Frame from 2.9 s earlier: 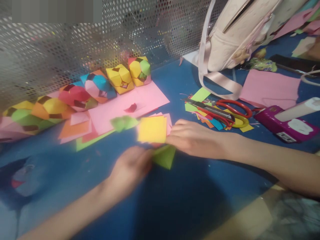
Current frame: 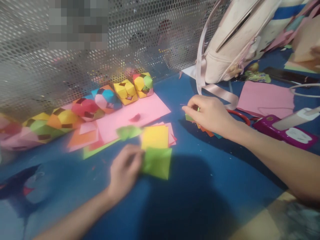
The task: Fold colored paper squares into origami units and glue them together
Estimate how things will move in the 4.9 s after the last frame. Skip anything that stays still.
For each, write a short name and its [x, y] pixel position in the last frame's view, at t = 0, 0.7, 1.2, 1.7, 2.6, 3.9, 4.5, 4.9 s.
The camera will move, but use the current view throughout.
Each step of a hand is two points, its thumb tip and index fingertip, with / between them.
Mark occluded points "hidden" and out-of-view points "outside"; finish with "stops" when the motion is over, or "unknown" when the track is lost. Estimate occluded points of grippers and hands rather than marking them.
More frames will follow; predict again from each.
green paper square: [157, 163] [157, 163] [156, 154] [163, 152] [153, 151] [156, 159] [153, 158] [157, 164]
left hand: [139, 153]/[143, 156] [132, 151]/[138, 162] [142, 154]/[137, 144] [145, 154]/[146, 156] [147, 154]/[143, 149] [152, 160]/[153, 155] [148, 156]/[148, 153] [148, 156]/[153, 155]
right hand: [185, 107]/[190, 114] [186, 113]/[182, 119] [166, 143]/[166, 139] [171, 145]/[162, 135] [165, 149]/[159, 137] [163, 159]/[154, 149] [161, 152]/[158, 144] [160, 149]/[161, 152]

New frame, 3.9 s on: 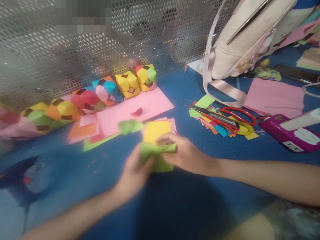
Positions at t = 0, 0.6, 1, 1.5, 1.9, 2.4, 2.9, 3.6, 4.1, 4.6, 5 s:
green paper square: [158, 155] [155, 153] [159, 160] [163, 167] [157, 164] [160, 167] [160, 167] [160, 165] stops
left hand: [153, 155]/[155, 150] [150, 151]/[150, 149] [150, 151]/[155, 150] [158, 160]/[163, 154] [155, 158]/[159, 157] [157, 158]/[160, 157] [155, 157]/[161, 154] [157, 158]/[162, 152] [159, 155]/[162, 152] [158, 155]/[159, 153] [156, 155]/[158, 154]
right hand: [165, 155]/[156, 144] [164, 148]/[161, 140] [163, 145]/[164, 147] [161, 154]/[163, 155] [160, 160]/[158, 154] [162, 153]/[161, 157] [166, 153]/[161, 161] [168, 155]/[161, 161] [167, 152]/[159, 151] [166, 152]/[160, 148] [166, 151]/[159, 149]

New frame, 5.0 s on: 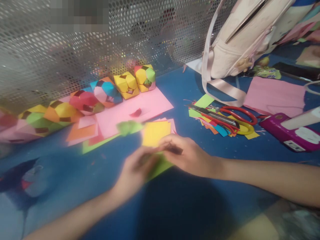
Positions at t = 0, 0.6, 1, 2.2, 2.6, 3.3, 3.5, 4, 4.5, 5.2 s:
green paper square: [159, 166] [159, 166] [161, 165] [160, 158] [161, 166] [159, 160] [161, 163] [159, 162] [160, 163] [162, 166]
left hand: [156, 157]/[158, 155] [156, 158]/[159, 158] [155, 159]/[160, 155] [151, 153]/[158, 153] [155, 155]/[158, 152] [150, 156]/[151, 157] [153, 157]/[151, 158] [151, 156]/[148, 158] [151, 157]/[149, 158] [153, 161]/[154, 156]
right hand: [165, 153]/[158, 150] [164, 155]/[158, 152] [163, 153]/[164, 157] [166, 146]/[167, 154] [164, 151]/[163, 156] [162, 149]/[160, 147] [164, 150]/[161, 151] [167, 152]/[166, 157] [158, 153]/[159, 155] [159, 152]/[160, 157]

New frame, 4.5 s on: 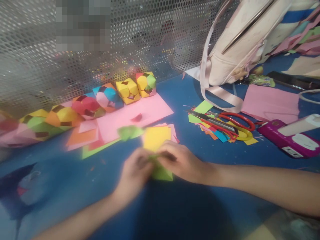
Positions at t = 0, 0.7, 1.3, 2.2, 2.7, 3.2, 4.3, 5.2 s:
green paper square: [161, 169] [163, 171] [163, 174] [159, 162] [156, 159] [157, 161] [156, 161] [156, 163]
left hand: [152, 162]/[150, 163] [153, 166]/[155, 161] [156, 168]/[157, 161] [149, 155]/[153, 157] [151, 156]/[147, 158] [156, 160]/[153, 160] [155, 158]/[156, 155] [155, 160]/[156, 159]
right hand: [159, 158]/[160, 161] [160, 157]/[161, 163] [161, 159]/[165, 166] [163, 152]/[165, 159] [162, 157]/[163, 150] [160, 156]/[160, 148] [160, 154]/[158, 157] [161, 155]/[164, 160]

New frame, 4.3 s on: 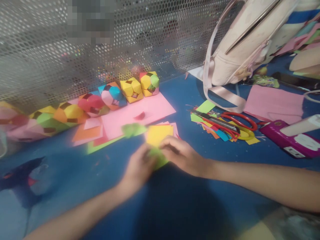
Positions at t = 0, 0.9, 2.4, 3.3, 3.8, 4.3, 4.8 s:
green paper square: [158, 157] [158, 159] [156, 154] [161, 160] [164, 162] [159, 160] [156, 158]
left hand: [158, 154]/[159, 152] [158, 157]/[159, 155] [153, 150]/[153, 152] [155, 151]/[157, 159] [157, 158]/[160, 161] [157, 158]/[159, 158] [157, 159]/[155, 160]
right hand: [163, 151]/[161, 153] [163, 151]/[166, 156] [163, 148]/[162, 149] [164, 149]/[168, 155] [165, 150]/[168, 158] [161, 153]/[166, 157] [163, 155]/[169, 162]

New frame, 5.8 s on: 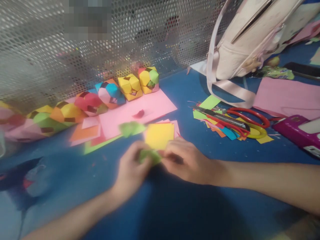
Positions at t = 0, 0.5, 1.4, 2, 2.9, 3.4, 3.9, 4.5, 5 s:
green paper square: [150, 157] [150, 158] [152, 159] [153, 161] [154, 160] [130, 137] stops
yellow paper square: [161, 135] [161, 135] [161, 135] [161, 135] [161, 135] [158, 139] [161, 138] [162, 161] [166, 158]
left hand: [149, 155]/[149, 154] [152, 158]/[151, 156] [153, 160]/[155, 157] [154, 158]/[156, 154] [153, 159]/[156, 155] [129, 138]/[130, 130] [134, 145]/[138, 140] [148, 154]/[151, 160] [155, 157]/[153, 161]
right hand: [164, 160]/[172, 166] [162, 160]/[167, 164] [164, 158]/[171, 164] [163, 154]/[169, 163] [164, 158]/[172, 164] [162, 154]/[158, 138] [174, 147]/[169, 148] [170, 146]/[165, 145] [168, 147]/[170, 145]

